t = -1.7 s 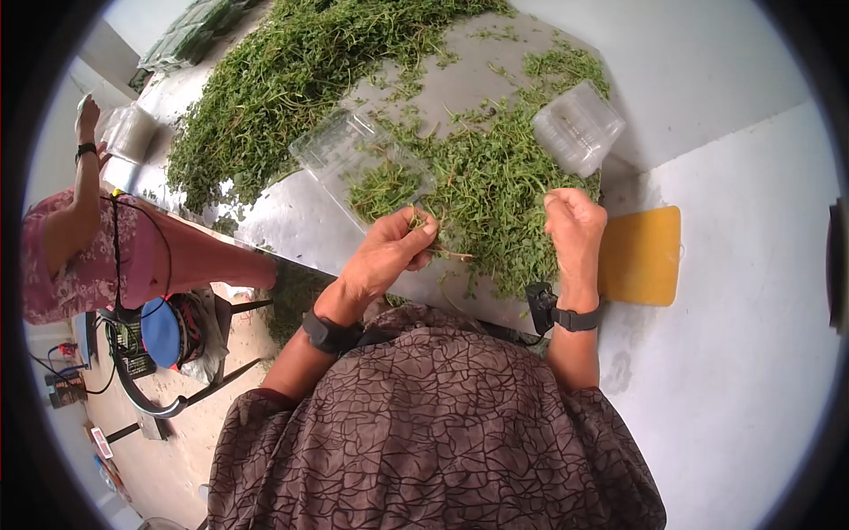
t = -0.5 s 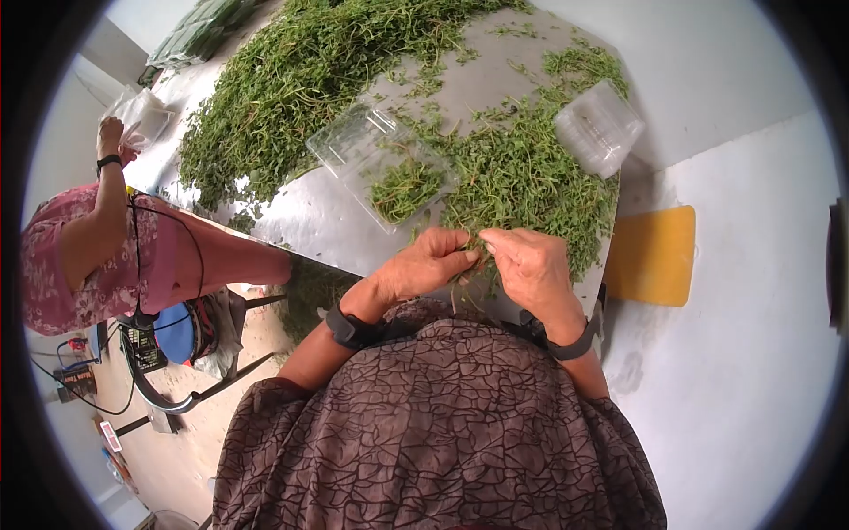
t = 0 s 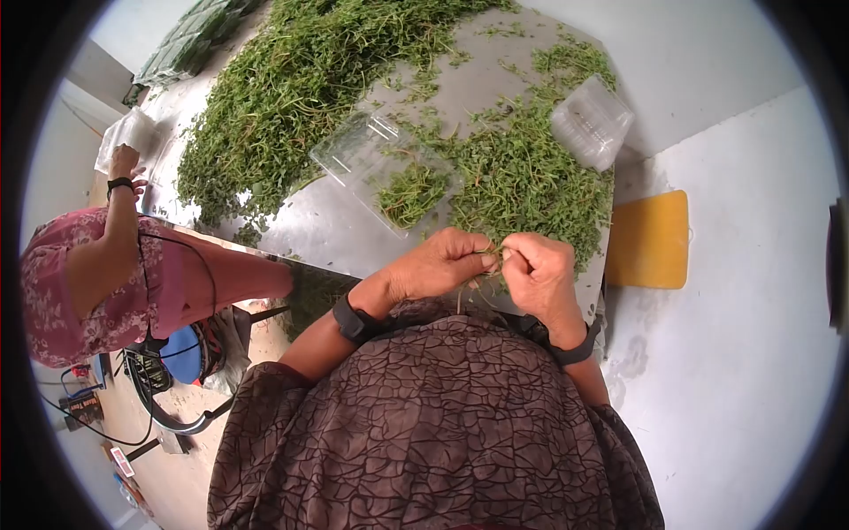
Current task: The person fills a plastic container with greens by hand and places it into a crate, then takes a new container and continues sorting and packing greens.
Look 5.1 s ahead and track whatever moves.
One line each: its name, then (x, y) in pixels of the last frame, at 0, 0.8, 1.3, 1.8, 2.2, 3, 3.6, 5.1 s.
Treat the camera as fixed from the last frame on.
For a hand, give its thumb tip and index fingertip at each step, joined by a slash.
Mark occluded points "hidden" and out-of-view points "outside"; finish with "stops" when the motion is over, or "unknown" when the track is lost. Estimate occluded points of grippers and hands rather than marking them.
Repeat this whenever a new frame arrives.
small bunch of green sprigs: (495, 258) (419, 165) hidden hidden hidden hidden hidden hidden
left hand: (496, 261)/(488, 279) (427, 174)/(424, 174) (370, 143)/(390, 137) (94, 192)/(123, 135) (230, 123)/(261, 111) (316, 185)/(327, 199) (322, 189)/(326, 199) (222, 125)/(235, 121)
right hand: (513, 252)/(508, 249) (528, 241)/(517, 240) (538, 273)/(530, 273) (536, 279)/(529, 278) (506, 280)/(503, 272) (569, 193)/(581, 180) (556, 180)/(557, 175) (543, 188)/(542, 186)

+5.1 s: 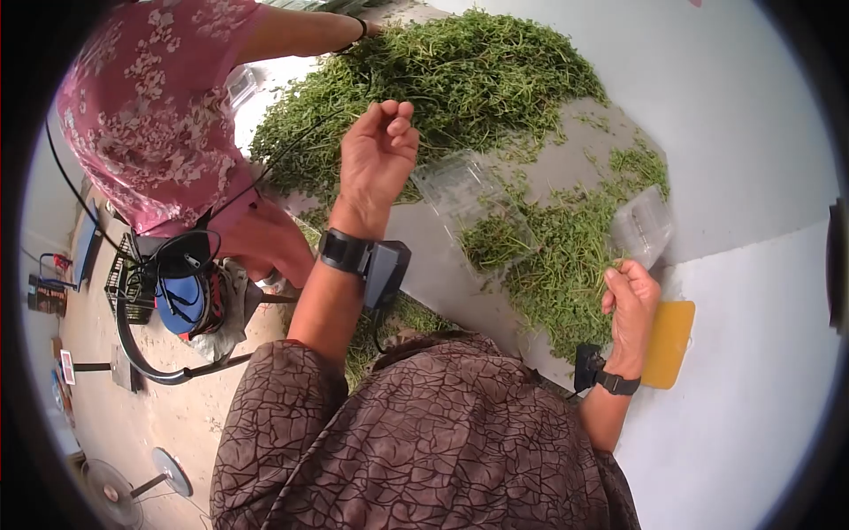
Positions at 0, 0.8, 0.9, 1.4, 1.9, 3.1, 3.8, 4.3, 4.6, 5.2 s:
leafy green sprig: (612, 265) (585, 263) (582, 261) (565, 267) (551, 280) (547, 243) (519, 190) hidden hidden hidden
left hand: (372, 104)/(389, 108) (568, 265)/(575, 230) (566, 266)/(569, 230) (565, 259)/(570, 264) (548, 269)/(543, 283) (551, 225)/(559, 244) (513, 187)/(514, 193) (481, 204)/(484, 196) (474, 251)/(481, 238) (487, 253)/(494, 244)
right hand: (610, 268)/(609, 267) (590, 262)/(586, 260) (590, 264)/(586, 258) (562, 280)/(568, 264) (567, 285)/(568, 269) (614, 268)/(608, 259) (603, 256)/(591, 250) (590, 285)/(581, 280) (586, 283)/(578, 276) (583, 277)/(590, 273)

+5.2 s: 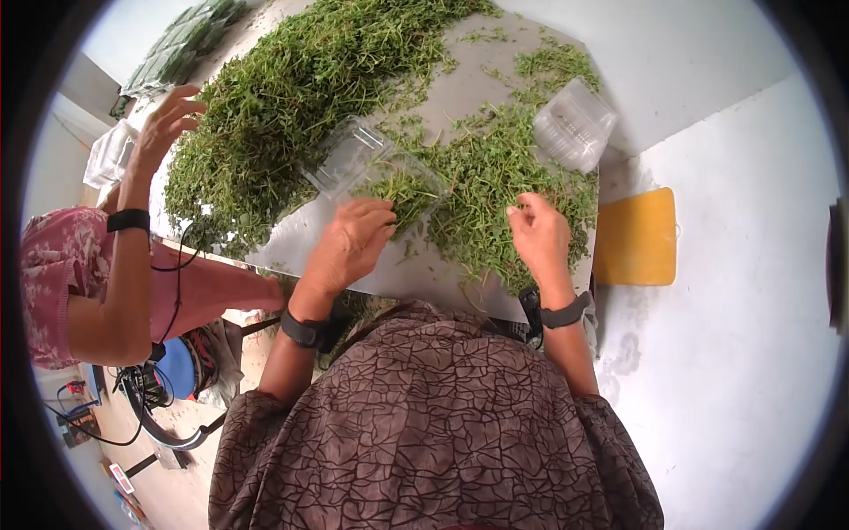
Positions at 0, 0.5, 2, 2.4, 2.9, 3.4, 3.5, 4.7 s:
thin green stem: hidden hidden (457, 227) (455, 233) (453, 207) hidden hidden hidden
left hand: (387, 228)/(391, 216) (392, 241)/(393, 234) (425, 238)/(435, 221) (427, 228)/(427, 224) (307, 180)/(321, 177) (309, 172)/(328, 163) (323, 168)/(346, 157) (324, 234)/(325, 222)
right hand: (512, 211)/(520, 203) (530, 200)/(539, 203) (487, 238)/(483, 230) (481, 252)/(475, 248) (467, 223)/(461, 215) (474, 211)/(470, 208) (480, 214)/(476, 214) (530, 196)/(534, 178)

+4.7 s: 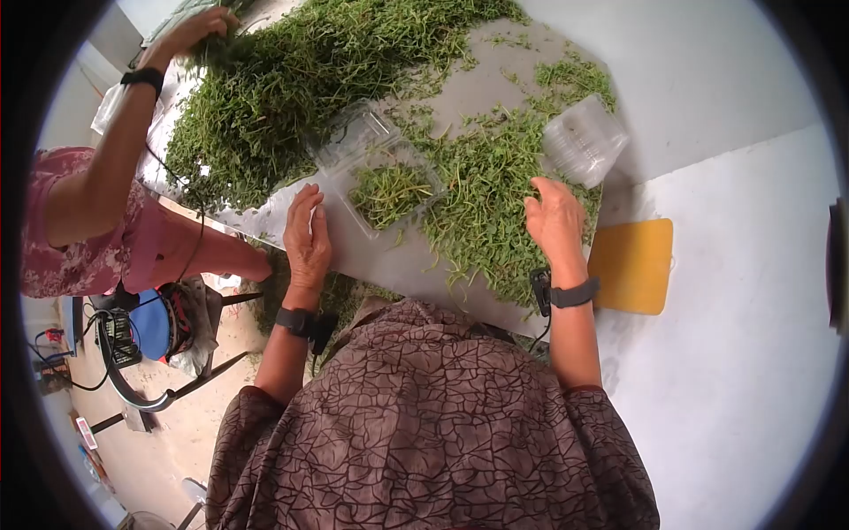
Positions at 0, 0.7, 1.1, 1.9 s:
leafy green sprig: hidden (548, 167) (568, 164) hidden
right hand: (530, 201)/(536, 184) (553, 166)/(549, 160) (579, 151)/(569, 146) (479, 172)/(476, 158)

